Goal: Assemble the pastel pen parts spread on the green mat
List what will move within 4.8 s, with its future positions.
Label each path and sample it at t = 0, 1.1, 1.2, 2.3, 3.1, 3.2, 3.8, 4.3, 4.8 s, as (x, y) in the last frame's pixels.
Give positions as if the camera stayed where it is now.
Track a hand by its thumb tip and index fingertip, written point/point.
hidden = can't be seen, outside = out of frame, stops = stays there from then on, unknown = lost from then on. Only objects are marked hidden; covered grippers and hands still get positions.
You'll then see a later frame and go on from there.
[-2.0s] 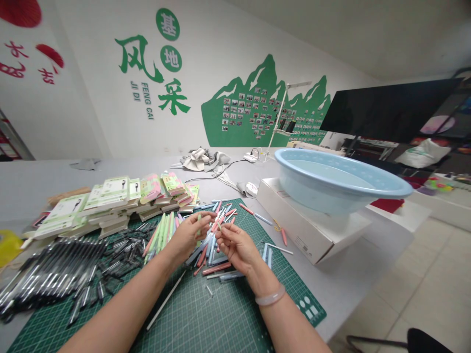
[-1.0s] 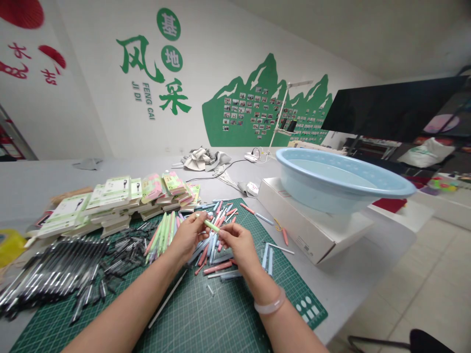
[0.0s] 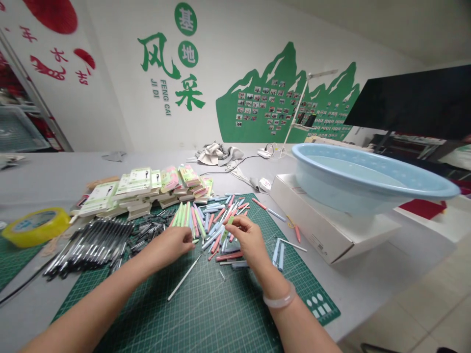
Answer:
light green pen front section: (193, 242) (187, 247) (187, 247) (195, 242) (211, 189) (213, 189) (217, 191) (224, 205) (225, 208)
left hand: (198, 246)/(192, 248) (225, 212)/(224, 209) (227, 219)/(228, 218) (191, 244)/(195, 240) (212, 188)/(212, 189) (214, 189)/(214, 188) (218, 190)/(219, 189) (225, 205)/(226, 203) (226, 210)/(229, 209)

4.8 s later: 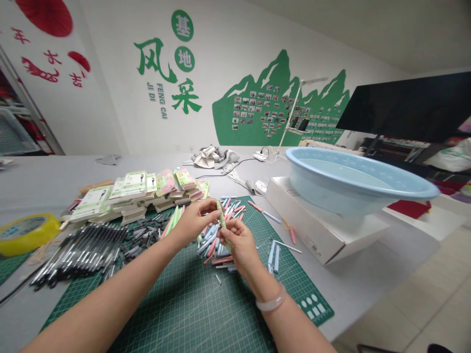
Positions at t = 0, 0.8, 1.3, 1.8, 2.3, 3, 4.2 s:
light green pen barrel: (224, 231) (220, 237) (222, 236) (222, 232) (222, 233) (220, 243) (221, 244)
light green pen front section: (220, 211) (216, 216) (219, 213) (217, 213) (217, 215) (215, 223) (211, 221)
left hand: (221, 213)/(224, 212) (218, 217)/(223, 214) (225, 217)/(226, 209) (221, 213)/(226, 212) (215, 206)/(220, 204) (214, 208)/(217, 210) (210, 207)/(211, 206)
right hand: (222, 230)/(224, 228) (219, 229)/(213, 234) (221, 228)/(216, 231) (220, 230)/(218, 224) (220, 227)/(217, 229) (220, 232)/(213, 240) (217, 230)/(211, 236)

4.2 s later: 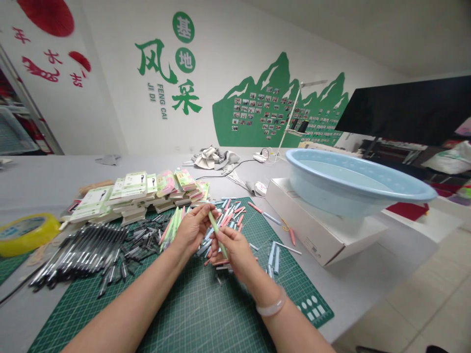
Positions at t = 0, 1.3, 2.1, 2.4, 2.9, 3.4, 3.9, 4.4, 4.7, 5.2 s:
light green pen barrel: (222, 245) (219, 227) (221, 233) (224, 239) (225, 244) (227, 245) (223, 251) (223, 252) (228, 251) (228, 250)
light green pen front section: (213, 222) (208, 214) (214, 221) (215, 223) (215, 225) (219, 225) (216, 232) (205, 213) (196, 206) (185, 262)
left hand: (212, 208)/(212, 207) (208, 207)/(210, 209) (212, 205)/(216, 213) (215, 207)/(217, 216) (215, 208)/(216, 217) (216, 213)/(221, 215) (217, 214)/(206, 222) (209, 206)/(205, 213) (203, 207)/(200, 214) (208, 232)/(203, 235)
right hand: (218, 231)/(212, 237) (228, 233)/(218, 220) (217, 232)/(216, 234) (220, 231)/(216, 232) (223, 227)/(216, 231) (221, 232)/(221, 228) (218, 232)/(215, 238) (215, 240)/(214, 229) (220, 236)/(218, 226) (220, 235)/(219, 225)

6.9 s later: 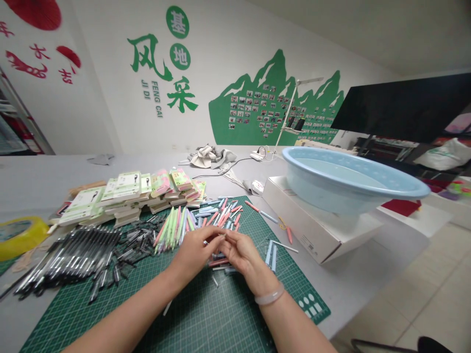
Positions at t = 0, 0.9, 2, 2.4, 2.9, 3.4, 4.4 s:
light green pen barrel: hidden (202, 222) (192, 278) stops
white pen refill: hidden (221, 229) (227, 232) (231, 233) (232, 243) hidden hidden
left hand: (221, 238)/(226, 236) (194, 213)/(197, 215) (220, 228)/(223, 229) (216, 235)/(218, 236) (209, 221)/(211, 222) (203, 217)/(204, 218) (218, 227)/(224, 224)
right hand: (223, 231)/(223, 230) (226, 231)/(223, 225) (230, 233)/(228, 226) (237, 231)/(234, 226) (237, 244)/(232, 241) (237, 244)/(232, 243) (242, 231)/(237, 232)

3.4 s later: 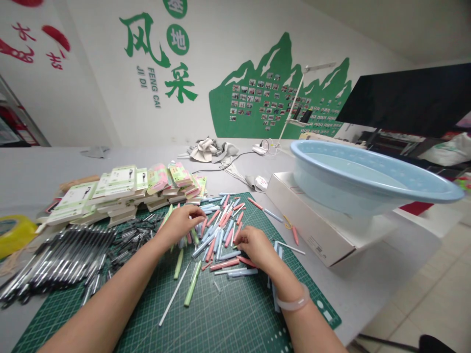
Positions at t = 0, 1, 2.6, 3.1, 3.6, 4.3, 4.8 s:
light green pen cap: hidden hidden hidden (194, 236) (194, 236) (194, 237) (195, 226)
left hand: (204, 217)/(205, 218) (220, 228)/(227, 225) (229, 258)/(242, 246) (186, 217)/(191, 216) (189, 227)/(195, 226) (199, 244)/(201, 244) (199, 229)/(204, 227)
right hand: (241, 246)/(236, 245) (246, 233)/(241, 234) (264, 219)/(264, 221) (255, 227)/(253, 228) (250, 230)/(248, 231) stops

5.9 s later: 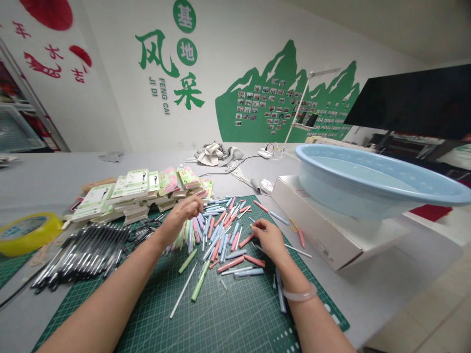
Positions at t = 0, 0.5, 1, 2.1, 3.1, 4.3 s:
light green pen front section: (188, 260) (188, 260) hidden (226, 225) (239, 222) (227, 217)
white pen refill: hidden hidden hidden hidden (267, 217) (244, 227)
left hand: (198, 206)/(202, 213) (198, 233)/(206, 234) (200, 263)/(196, 264) (229, 236)/(230, 237) (244, 230)/(242, 233) (241, 221)/(239, 221)
right hand: (255, 227)/(253, 229) (256, 227)/(253, 228) (253, 228)/(251, 230) (265, 221)/(264, 218) (264, 222)/(262, 218) (248, 233)/(249, 228)

